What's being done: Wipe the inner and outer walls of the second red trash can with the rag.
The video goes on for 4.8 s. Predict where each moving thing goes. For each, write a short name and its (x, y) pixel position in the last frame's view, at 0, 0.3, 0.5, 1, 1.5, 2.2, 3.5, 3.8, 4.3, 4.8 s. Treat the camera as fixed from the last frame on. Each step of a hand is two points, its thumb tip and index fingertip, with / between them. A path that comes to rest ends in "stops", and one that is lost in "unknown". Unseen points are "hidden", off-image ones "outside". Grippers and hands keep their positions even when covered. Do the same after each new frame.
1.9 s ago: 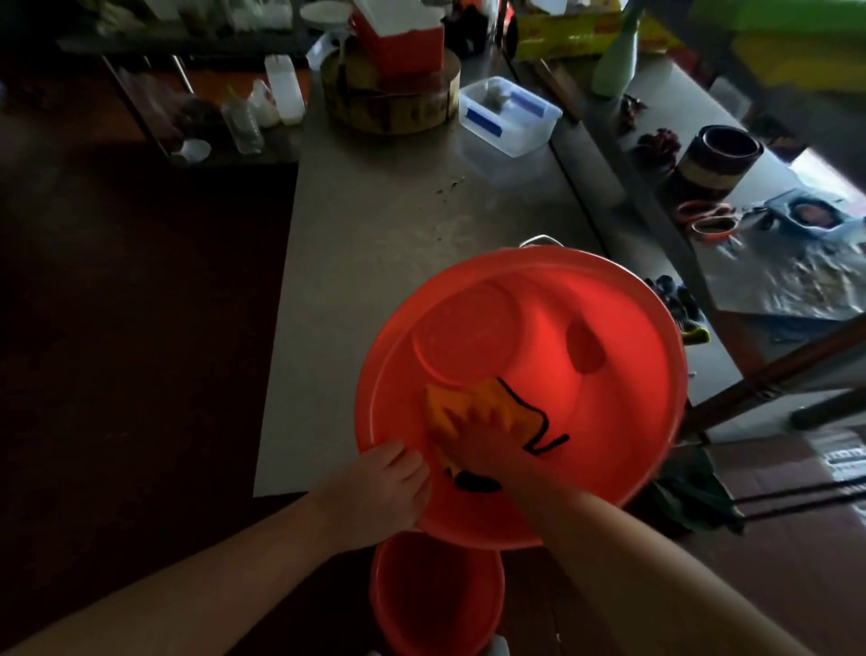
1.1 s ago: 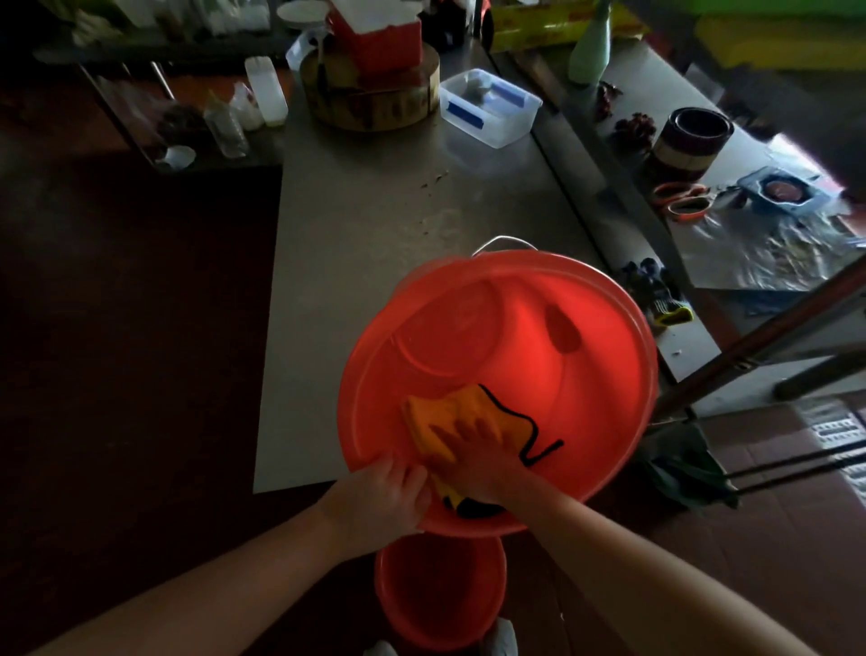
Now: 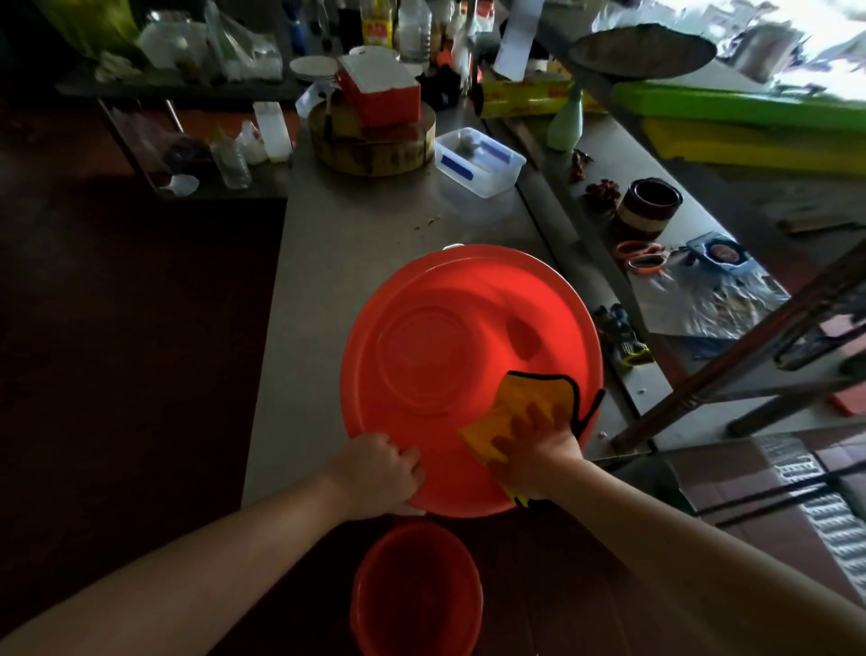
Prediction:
large red plastic bucket: (471, 379) (471, 374) (484, 380) (455, 364) (485, 382) (470, 395) (466, 383) (461, 390) (452, 375) (461, 383)
yellow rag with black trim: (525, 429) (479, 446) (457, 423) (466, 435) (469, 413) (481, 484) (436, 431) (468, 387) (437, 426) (466, 451)
left hand: (418, 515)/(393, 474) (407, 511)/(387, 470) (404, 520)/(390, 479) (405, 499)/(385, 460) (406, 519)/(389, 478) (371, 523)/(364, 486) (406, 533)/(394, 490) (426, 531)/(407, 491) (432, 516)/(410, 482) (419, 526)/(395, 486)
right hand: (491, 462)/(495, 439) (444, 472)/(444, 439) (433, 415)/(423, 398) (434, 455)/(450, 443) (448, 435)/(455, 446) (462, 547)/(461, 477) (411, 444)/(413, 421) (445, 403)/(447, 386) (412, 452)/(412, 424) (433, 479)/(443, 448)

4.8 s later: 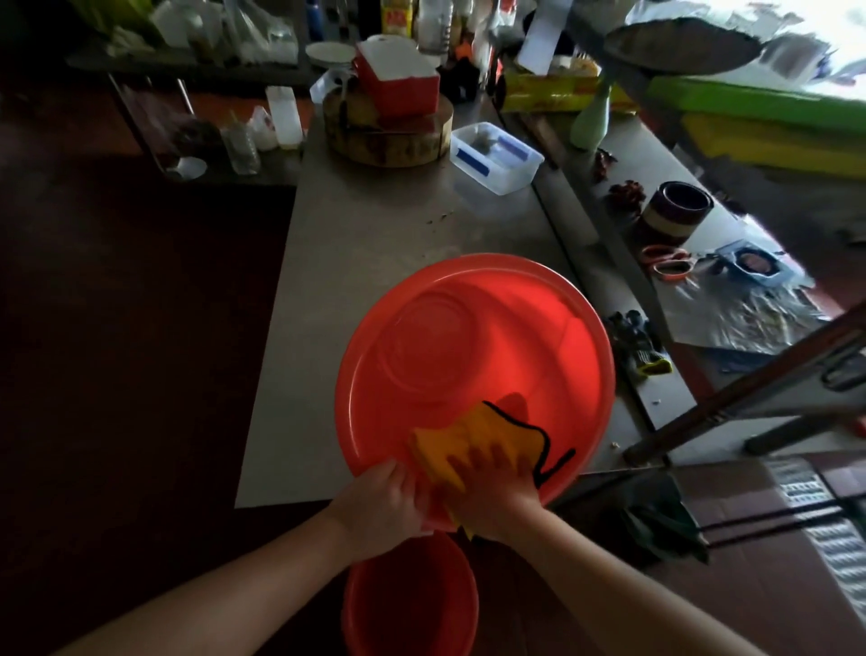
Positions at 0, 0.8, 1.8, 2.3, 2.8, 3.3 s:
large red plastic bucket: (475, 385) (468, 376) (461, 355) (465, 336) (417, 330) (383, 317)
yellow rag with black trim: (476, 457) (474, 448) (474, 439) (452, 390) (420, 409) (384, 375)
left hand: (423, 535)/(401, 492) (423, 526)/(407, 479) (433, 499)/(414, 459) (442, 498)/(410, 471) (408, 471)/(389, 432) (318, 425)/(322, 386)
right hand: (440, 486)/(451, 453) (439, 478)/(444, 447) (445, 466)/(452, 444) (416, 420)/(417, 395) (437, 418)/(455, 426) (400, 362)/(404, 367)

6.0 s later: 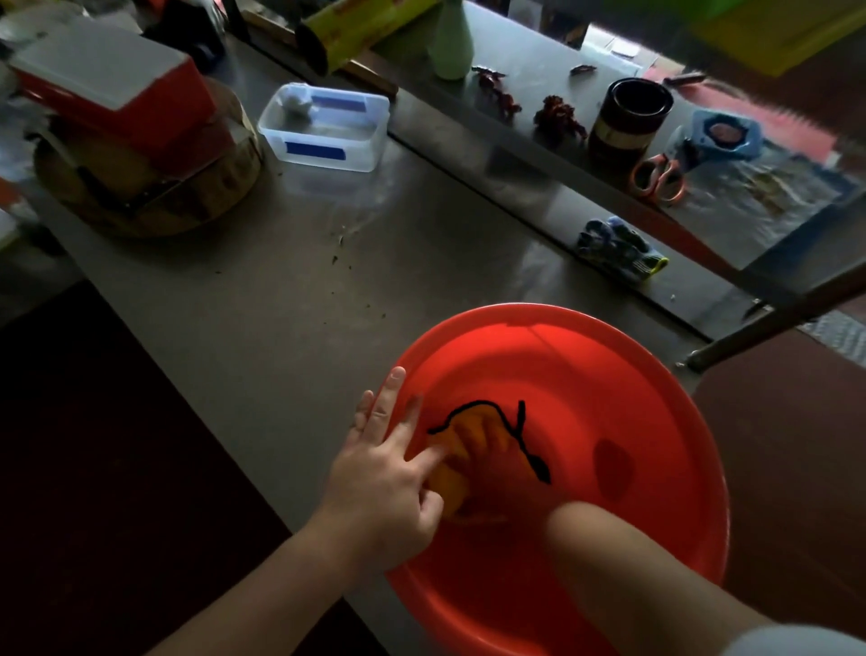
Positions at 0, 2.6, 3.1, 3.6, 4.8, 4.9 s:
yellow rag with black trim: (476, 456) hidden hidden (469, 489) (480, 469) (486, 449)

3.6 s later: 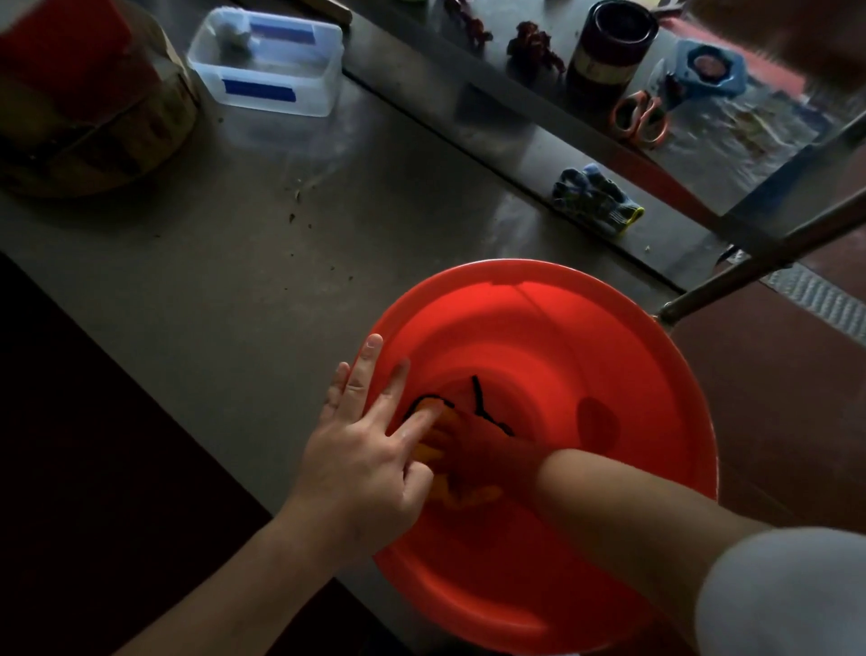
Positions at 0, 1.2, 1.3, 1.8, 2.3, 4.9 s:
yellow rag with black trim: (449, 453) (459, 432) (464, 412) (477, 470) (481, 411) (458, 471)
right hand: (438, 480)/(416, 446) (461, 465)/(429, 432) (460, 433)/(434, 396) (507, 513)/(478, 492) (483, 430)/(461, 389) (448, 451)/(454, 457)

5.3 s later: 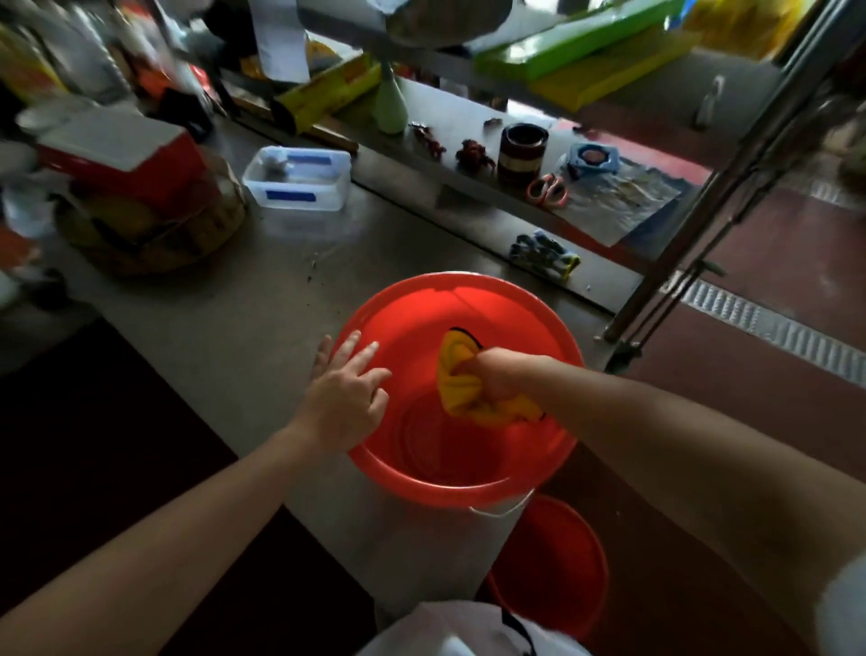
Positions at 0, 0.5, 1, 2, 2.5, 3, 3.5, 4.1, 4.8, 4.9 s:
large red plastic bucket: (457, 392) (487, 423) (480, 429) (531, 445) (536, 456) (522, 458) (499, 444) (545, 492) (447, 517) (437, 514)
yellow rag with black trim: (474, 383) (501, 365) (598, 373) (718, 366) (650, 372) (576, 405) (611, 403) (615, 437) (426, 511) (414, 515)
left hand: (379, 392)/(386, 380) (526, 496)/(505, 459) (517, 525)/(522, 452) (530, 494)/(541, 437) (480, 490)/(442, 446) (437, 521)/(419, 459) (542, 500)/(535, 439) (510, 449)/(516, 382) (334, 506)/(311, 466) (312, 522)/(294, 481)
right hand: (463, 385)/(473, 370) (500, 397)/(482, 365) (614, 400)/(569, 356) (729, 414)/(698, 360) (668, 411)/(626, 366) (601, 444)/(554, 404) (639, 438)/(595, 400) (637, 477)/(598, 436) (406, 587)/(358, 526) (393, 593)/(343, 532)

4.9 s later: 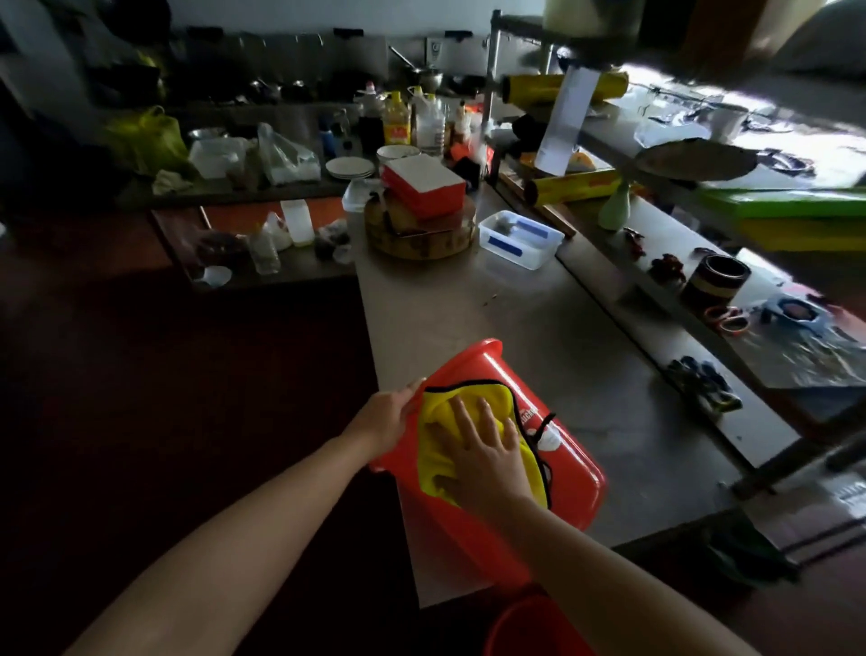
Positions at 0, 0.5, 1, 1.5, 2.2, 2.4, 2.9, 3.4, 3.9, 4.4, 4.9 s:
large red plastic bucket: (490, 460) (481, 451) (479, 454) (480, 452) (467, 451) (472, 451) (471, 456) (461, 457) stops
yellow rag with black trim: (476, 444) (469, 434) (474, 432) (503, 400) (492, 425) (505, 429) (462, 460) (503, 453) (472, 476) (504, 479) (495, 500)
left hand: (419, 402)/(422, 378) (406, 414)/(418, 370) (401, 410)/(412, 374) (398, 409)/(412, 372) (418, 370)/(429, 349) (411, 380)/(434, 345) (390, 392)/(431, 349) (389, 396)/(421, 352) (382, 397)/(420, 353) (393, 398)/(419, 354) (421, 405)/(419, 354)
right hand: (435, 480)/(432, 420) (430, 467)/(430, 408) (440, 468)/(428, 408) (473, 392)/(478, 354) (462, 427)/(475, 378) (475, 418)/(495, 377) (416, 491)/(416, 428) (475, 454)/(489, 404) (428, 506)/(428, 442) (464, 495)/(480, 432) (454, 538)/(455, 465)

